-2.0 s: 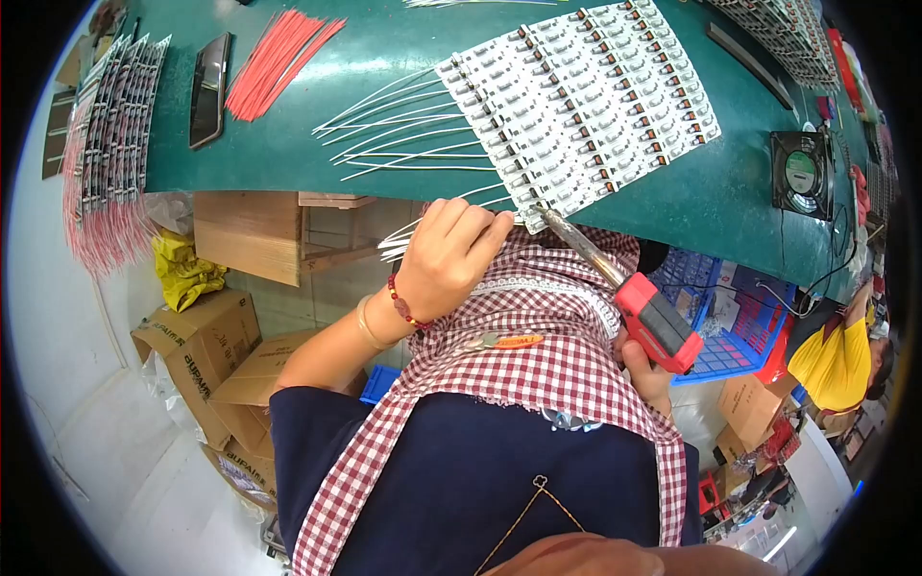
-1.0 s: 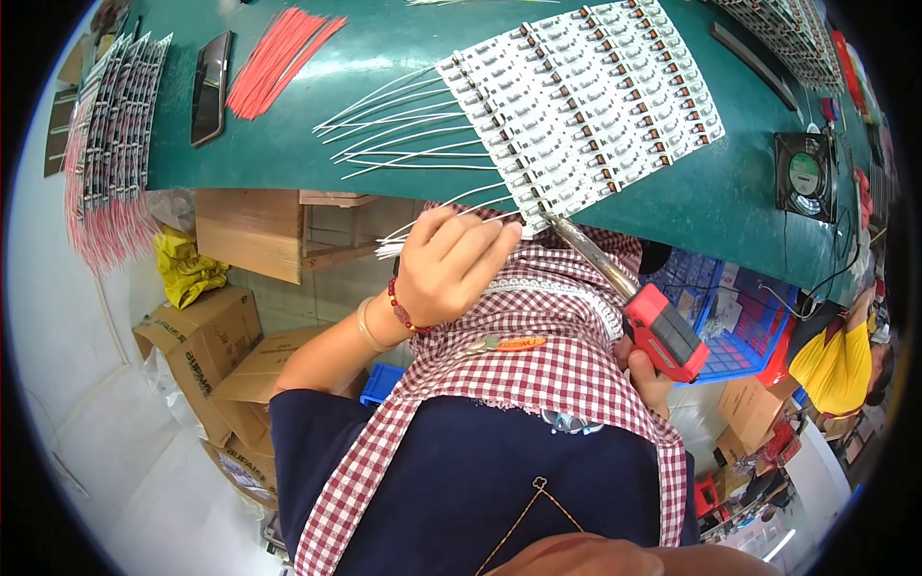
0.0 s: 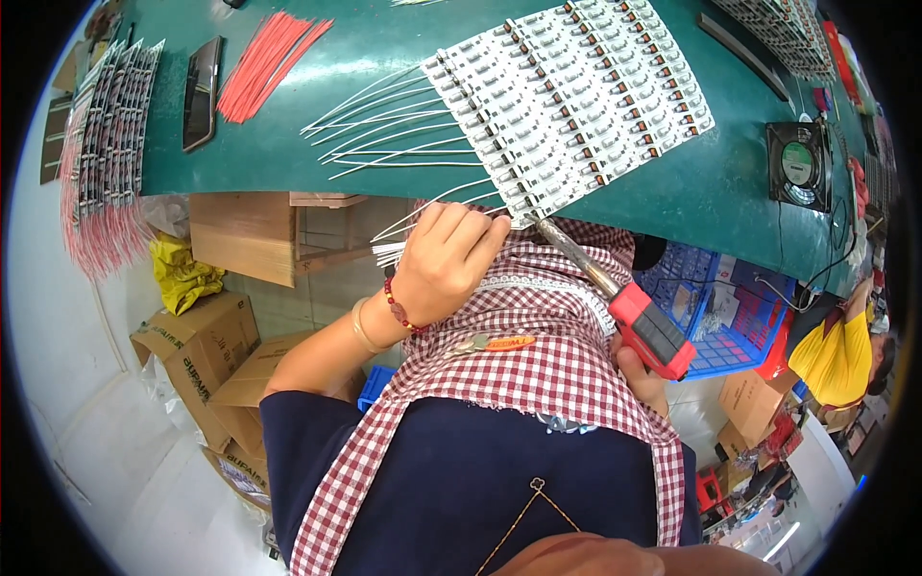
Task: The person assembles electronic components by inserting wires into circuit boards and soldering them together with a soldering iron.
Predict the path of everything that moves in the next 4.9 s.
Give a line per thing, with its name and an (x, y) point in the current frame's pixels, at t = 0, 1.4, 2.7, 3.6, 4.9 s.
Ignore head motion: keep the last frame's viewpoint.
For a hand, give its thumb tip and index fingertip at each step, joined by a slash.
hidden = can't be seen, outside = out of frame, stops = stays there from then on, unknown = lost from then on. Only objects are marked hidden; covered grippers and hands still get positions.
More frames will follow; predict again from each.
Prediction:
red soldering gun: (637, 314) (765, 195) (701, 104) (750, 121) (760, 121)
white circuit board panel: (571, 101) (596, 80) (500, 68) (568, 83) (563, 78)
left hand: (484, 242)/(505, 222) (510, 202)/(522, 104) (493, 191)/(501, 135) (346, 73)/(308, 29) (270, 41)/(272, 37)
right hand: (610, 354)/(613, 336) (752, 221)/(738, 183) (698, 129)/(673, 97) (746, 147)/(722, 119) (754, 153)/(731, 121)

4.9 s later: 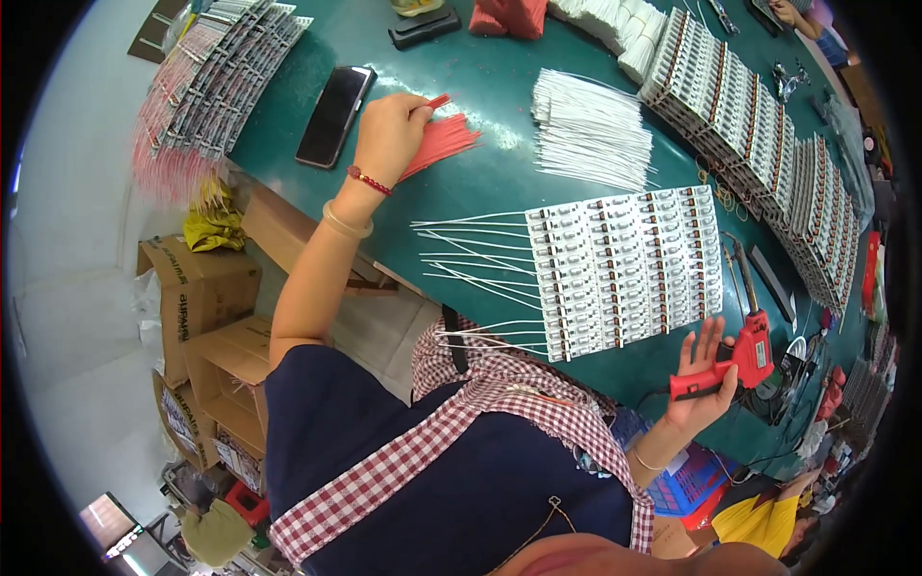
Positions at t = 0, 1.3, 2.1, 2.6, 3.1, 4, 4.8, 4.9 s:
red soldering gun: (751, 348) (746, 341) (748, 355) (749, 356) (751, 363) (685, 307) (654, 294) (651, 294)
small bunch of red wires: (434, 105) (509, 154) (490, 138) (509, 155) (498, 179) hidden hidden hidden
left hand: (429, 109)/(430, 105) (499, 171)/(490, 164) (496, 133)/(510, 116) (516, 141)/(525, 130) (519, 152)/(533, 160) (612, 317)/(616, 316) (600, 321)/(597, 329) (595, 323)/(593, 329)
right hand: (734, 370)/(730, 341) (728, 365)/(721, 335) (731, 373)/(725, 344) (731, 379)/(726, 348) (737, 385)/(725, 351) (643, 343)/(680, 311) (618, 346)/(663, 307) (612, 345)/(658, 307)

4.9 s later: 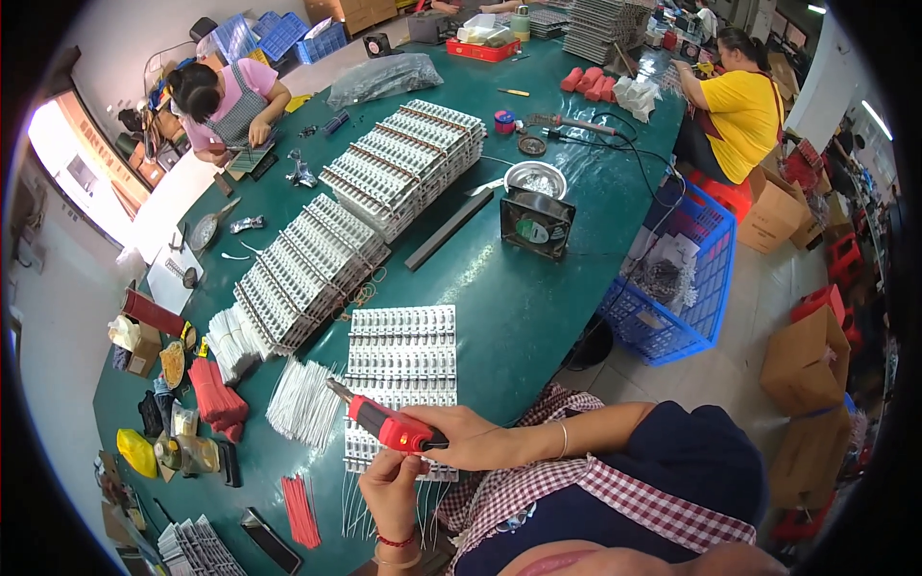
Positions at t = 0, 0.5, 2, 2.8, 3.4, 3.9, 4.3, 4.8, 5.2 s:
red soldering gun: (382, 420) (387, 434) (423, 388) (435, 424) (445, 419) (448, 419) (449, 419) (430, 417) (445, 417)
left hand: (413, 456)/(420, 456) (416, 468)/(409, 464) (360, 496)/(351, 485) (363, 490)/(353, 477) (360, 489)/(351, 477) stops
right hand: (420, 455)/(397, 412) (422, 464)/(403, 427) (438, 417)/(435, 399) (461, 460)/(455, 453) (471, 457)/(463, 447) (475, 456)/(465, 446) (477, 456)/(466, 446) (439, 453)/(443, 421) (455, 456)/(457, 428)

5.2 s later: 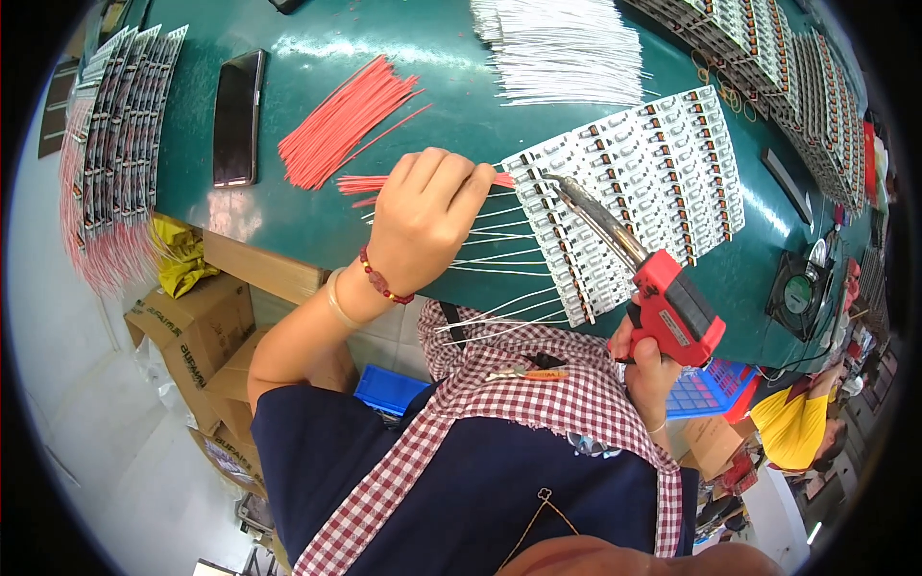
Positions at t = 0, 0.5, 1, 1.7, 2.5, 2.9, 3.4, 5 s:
red soldering gun: (667, 292) (642, 293) (633, 290) (655, 303) (648, 309) (643, 306) (639, 304) (648, 314)
small bunch of red wires: (425, 183) (439, 212) (439, 209) (436, 201) (442, 215) (441, 214) (441, 215) (452, 232)
left hand: (467, 194)/(486, 171) (476, 214)/(496, 190) (482, 212)/(498, 189) (482, 214)/(500, 189) (486, 222)/(504, 201) (484, 222)/(502, 201) (486, 223)/(502, 201) (496, 239)/(514, 216)
right hand: (643, 345)/(636, 291) (609, 340)/(610, 314) (604, 335)/(606, 312) (624, 346)/(626, 312) (614, 348)/(618, 320) (608, 348)/(608, 327) (610, 346)/(621, 310) (628, 363)/(620, 328)

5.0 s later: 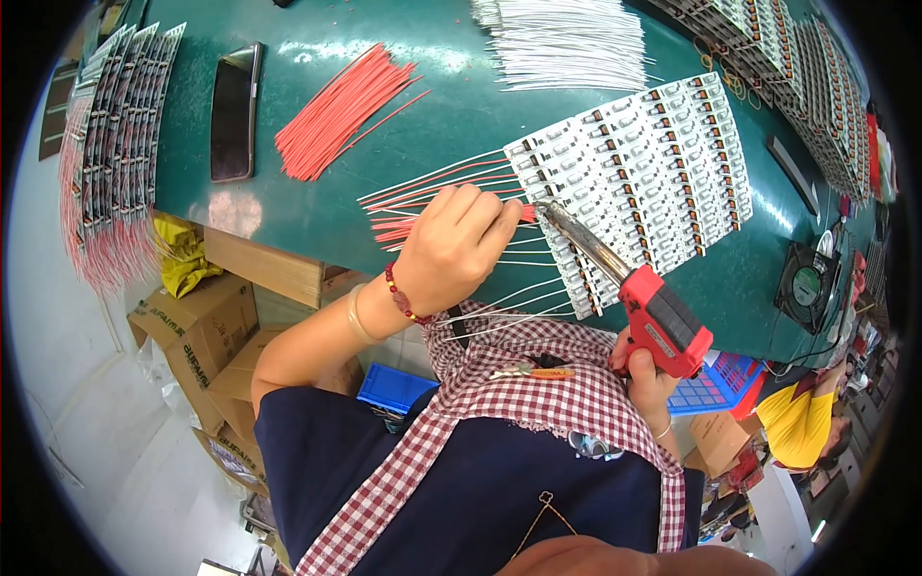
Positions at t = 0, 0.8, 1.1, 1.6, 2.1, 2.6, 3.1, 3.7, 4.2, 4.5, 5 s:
red soldering gun: (654, 304) (665, 314) (657, 315) (656, 321) (652, 328) (625, 284) (664, 283) (701, 285) (696, 248) (696, 247) (691, 232)
small bunch of red wires: (451, 222) (450, 219) (454, 235) (455, 234) (452, 241) (474, 204) (476, 207) (500, 212) (474, 204) (481, 228) (491, 250)
left hand: (496, 228)/(513, 203) (493, 228)/(514, 204) (496, 243)/(521, 215) (496, 239)/(519, 216) (494, 244)/(520, 220) (472, 214)/(487, 198) (467, 209)/(479, 202) (492, 191)/(501, 185) (475, 216)/(482, 190) (479, 236)/(485, 221) (485, 249)/(497, 242)
right hand: (635, 355)/(626, 319) (646, 366)/(637, 317) (641, 366)/(631, 327) (630, 371)/(629, 331) (628, 376)/(622, 349) (609, 329)/(624, 299) (645, 329)/(624, 316) (682, 324)/(646, 317) (681, 287)/(645, 304) (686, 286)/(648, 302) (679, 277)/(645, 286)

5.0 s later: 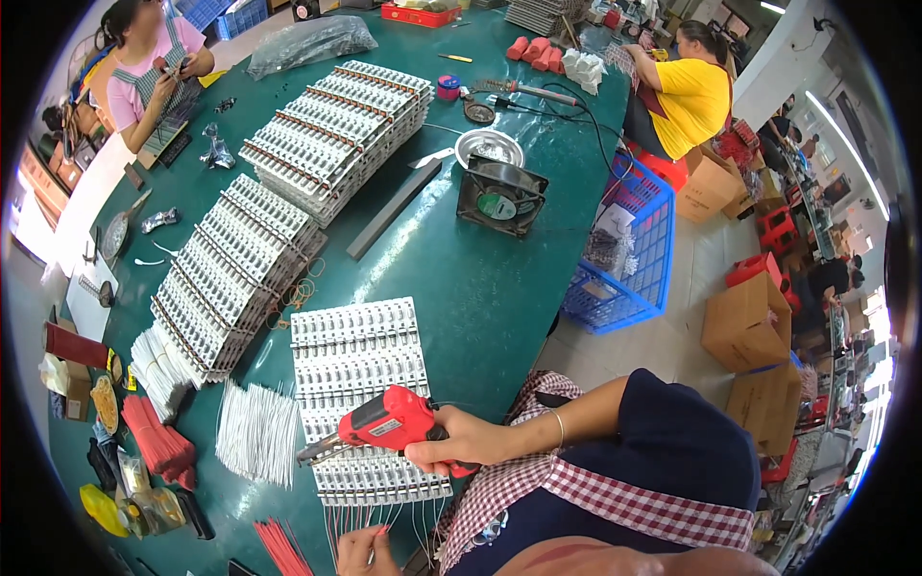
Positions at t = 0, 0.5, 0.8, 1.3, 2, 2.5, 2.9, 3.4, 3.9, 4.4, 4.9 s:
red soldering gun: (382, 423) (382, 425) (376, 455) (389, 498) (407, 526) (406, 539) (399, 524) (389, 501) (387, 493) (406, 514) (414, 514)
small bunch of red wires: (380, 534) (382, 528) (408, 520) hidden hidden hidden hidden hidden hidden hidden hidden
left hand: (378, 537)/(377, 529) (384, 533)/(380, 521) (410, 522)/(407, 516) (428, 509)/(417, 503) (434, 521)/(425, 512) (437, 525)/(413, 516) (427, 525)/(421, 518) (431, 521)/(423, 511) (433, 517)/(424, 510) (444, 513)/(432, 502) (435, 512)/(425, 497)
right hand: (405, 452)/(421, 462) (409, 470)/(413, 463) (417, 504)/(416, 489) (441, 522)/(398, 484) (455, 528)/(413, 509) (454, 532)/(424, 523) (445, 528)/(409, 513) (442, 528)/(400, 497) (440, 524)/(401, 495) (456, 519)/(409, 491) (460, 510)/(415, 489)

